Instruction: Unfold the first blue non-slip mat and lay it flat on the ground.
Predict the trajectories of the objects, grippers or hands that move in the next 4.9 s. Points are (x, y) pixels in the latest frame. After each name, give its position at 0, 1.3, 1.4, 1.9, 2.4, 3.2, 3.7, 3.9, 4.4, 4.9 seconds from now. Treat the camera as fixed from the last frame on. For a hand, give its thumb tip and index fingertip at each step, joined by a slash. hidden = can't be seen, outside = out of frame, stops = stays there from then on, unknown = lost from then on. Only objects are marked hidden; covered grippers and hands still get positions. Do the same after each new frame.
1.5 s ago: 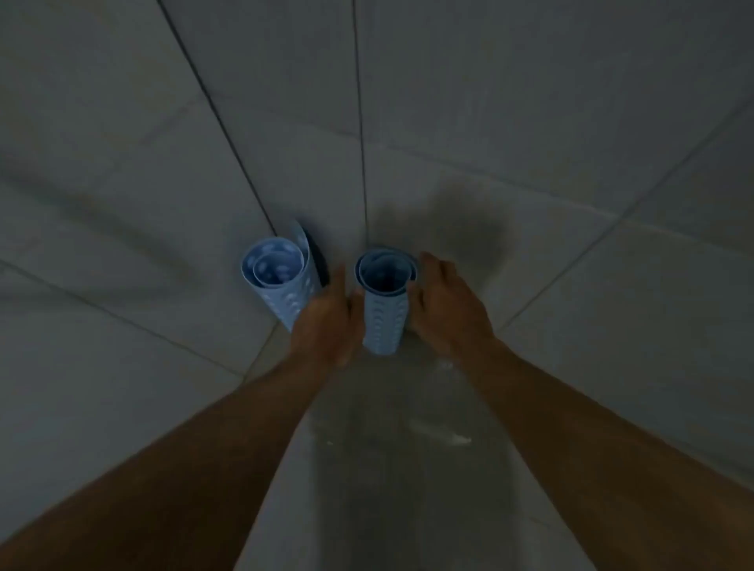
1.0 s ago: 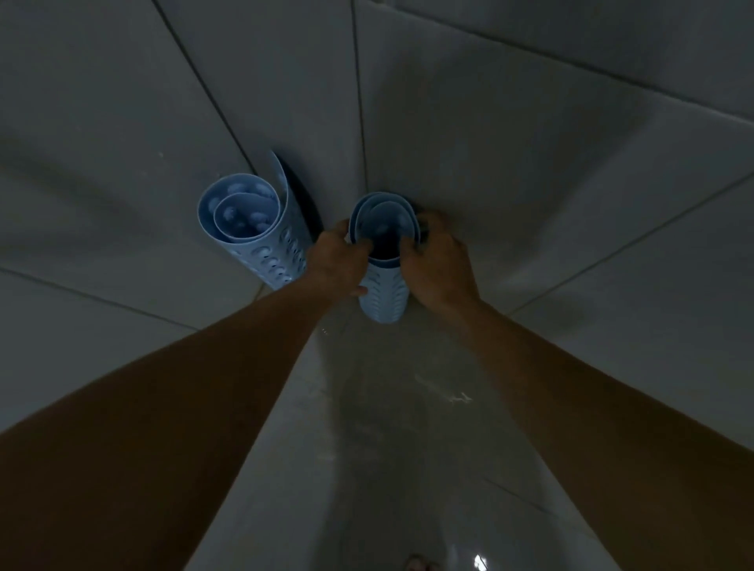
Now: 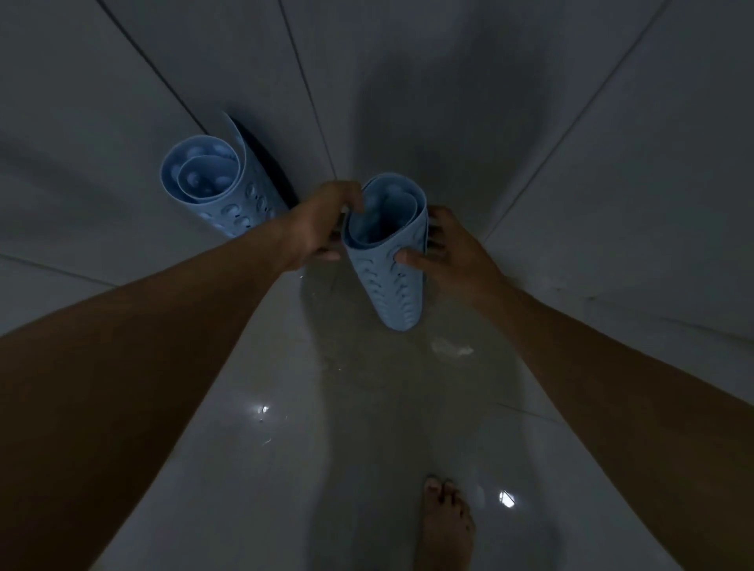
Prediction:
blue non-slip bath mat: (388, 253) (534, 420) (526, 424) (495, 431) (502, 442) (505, 426) (493, 421) (492, 422) (501, 421) (495, 422)
left hand: (366, 217)/(374, 220) (563, 342)/(530, 325) (568, 355)/(543, 345) (552, 380)/(538, 382) (526, 385)/(503, 361) (527, 399)/(496, 353) (509, 403)/(498, 354) (499, 397)/(497, 355) (486, 391)/(500, 368) (479, 398)/(473, 356)
right hand: (394, 254)/(413, 216) (572, 400)/(601, 359) (568, 402)/(590, 372) (544, 398)/(561, 383) (551, 417)/(560, 392) (547, 417)/(558, 392) (530, 420)/(548, 393) (533, 425)/(552, 398) (534, 422)/(546, 400) (509, 433)/(540, 399)

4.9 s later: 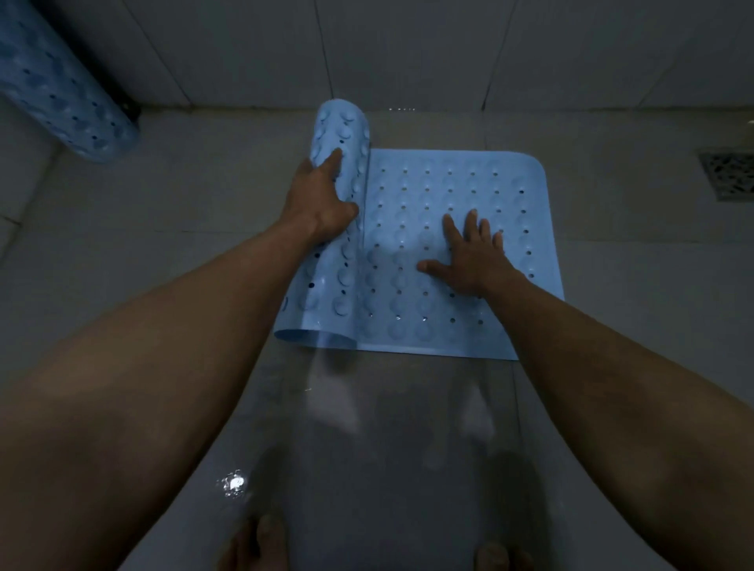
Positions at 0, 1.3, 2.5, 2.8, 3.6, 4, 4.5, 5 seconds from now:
blue non-slip bath mat: (395, 247) (420, 249) (397, 247) (405, 246) (459, 245) (456, 242) (449, 242) (445, 245)
left hand: (355, 203)/(333, 149) (334, 257)/(300, 194) (314, 254)/(292, 219) (324, 253)/(289, 215) (350, 250)/(324, 217) (343, 247)/(317, 216) (338, 250)/(310, 218) (337, 254)/(308, 221)
right hand: (421, 263)/(449, 214) (426, 272)/(458, 235) (417, 266)/(426, 228) (429, 264)/(438, 228) (476, 261)/(498, 228) (469, 260)/(505, 224) (464, 261)/(499, 224) (461, 267)/(498, 228)

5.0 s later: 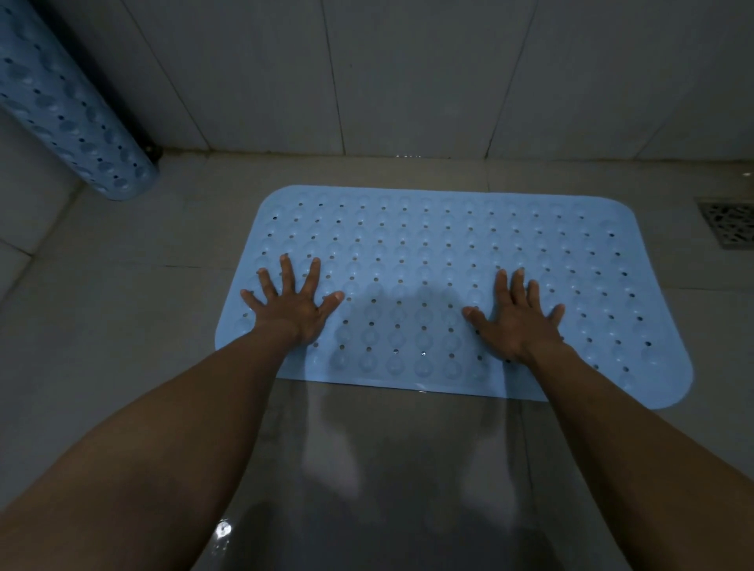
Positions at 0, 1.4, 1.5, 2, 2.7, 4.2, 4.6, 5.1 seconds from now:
left hand: (342, 293)/(315, 260) (336, 217)/(322, 191) (338, 220)/(324, 191) (339, 221)/(324, 191) (462, 219)/(445, 191) (507, 244)/(499, 214) (359, 288)/(350, 256) (324, 295)/(311, 259)
right hand: (466, 309)/(503, 271) (371, 221)/(391, 193) (368, 219)/(387, 191) (368, 217)/(385, 191) (513, 235)/(528, 208) (544, 236)/(566, 210) (396, 280)/(419, 246) (364, 301)/(379, 268)

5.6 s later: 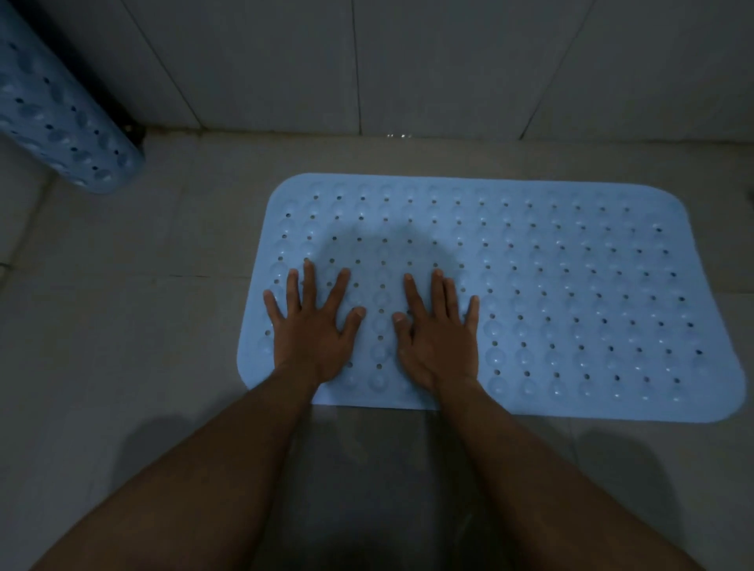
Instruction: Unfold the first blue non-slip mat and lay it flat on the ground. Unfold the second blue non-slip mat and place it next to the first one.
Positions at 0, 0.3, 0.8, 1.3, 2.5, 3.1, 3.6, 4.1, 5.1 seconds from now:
blue non-slip bath mat: (59, 112) (59, 112) (59, 112) (59, 112) (59, 112) (59, 112) outside outside (61, 254)
left hand: (357, 308)/(340, 266) (391, 301)/(371, 261) (570, 320)/(556, 277) (573, 317)/(557, 277) (344, 134)/(317, 64) outside outside outside unknown
right hand: (399, 314)/(414, 274) (437, 311)/(452, 266) (602, 318)/(618, 281) (599, 318)/(613, 280) (440, 130)/(452, 48) outside outside outside unknown

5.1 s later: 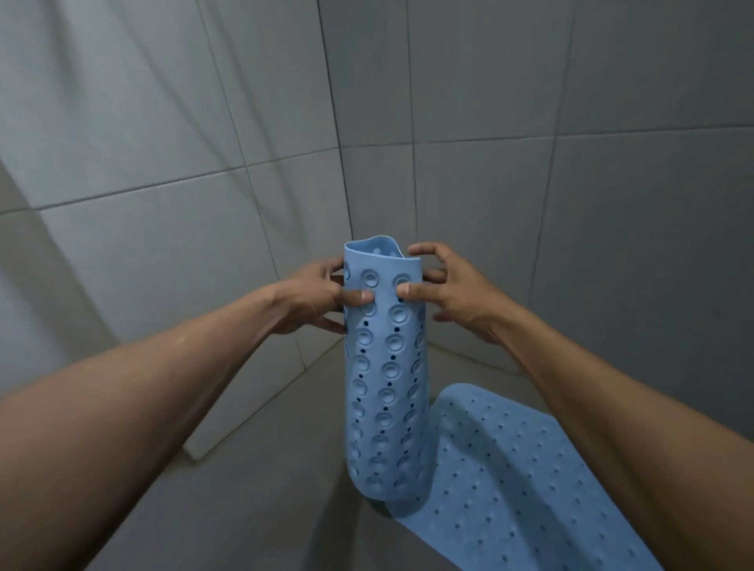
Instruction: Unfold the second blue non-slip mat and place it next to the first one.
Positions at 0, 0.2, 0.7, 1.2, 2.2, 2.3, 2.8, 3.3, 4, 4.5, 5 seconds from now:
blue non-slip bath mat: (386, 371) (386, 400) (389, 467) outside outside outside outside outside outside outside outside
left hand: (374, 300)/(377, 269) (368, 334)/(369, 297) (373, 385)/(397, 324) (529, 536)/(597, 452) outside outside outside outside outside outside outside
right hand: (398, 291)/(408, 257) (390, 327)/(401, 293) (398, 397)/(430, 336) outside/(594, 541) outside outside outside outside outside outside outside

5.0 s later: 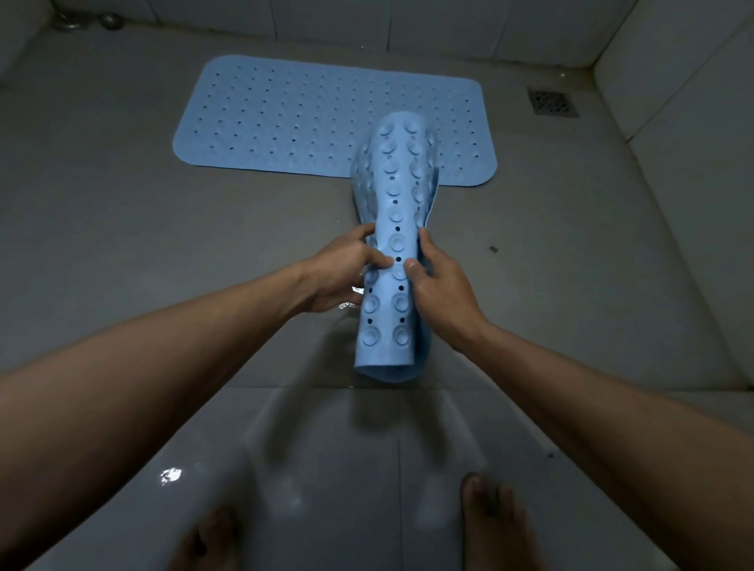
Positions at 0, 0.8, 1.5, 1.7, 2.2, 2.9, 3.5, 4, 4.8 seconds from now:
blue non-slip bath mat: (395, 241) (393, 270) (394, 275) (378, 274) (363, 283) (351, 282) (337, 279) (326, 275) (329, 270)
left hand: (390, 266)/(395, 234) (394, 277)/(372, 231) (395, 288)/(385, 230) (354, 273)/(370, 234) (328, 283)/(325, 239) (269, 281)/(261, 241) (220, 303)/(202, 262) (142, 309)/(132, 250) (224, 307)/(204, 264)
right hand: (406, 256)/(413, 220) (428, 295)/(443, 260) (416, 326)/(427, 286) (416, 325)/(428, 283) (380, 309)/(382, 273) (349, 326)/(369, 280) (351, 323)/(371, 272) (338, 322)/(351, 272) (336, 319)/(371, 266)

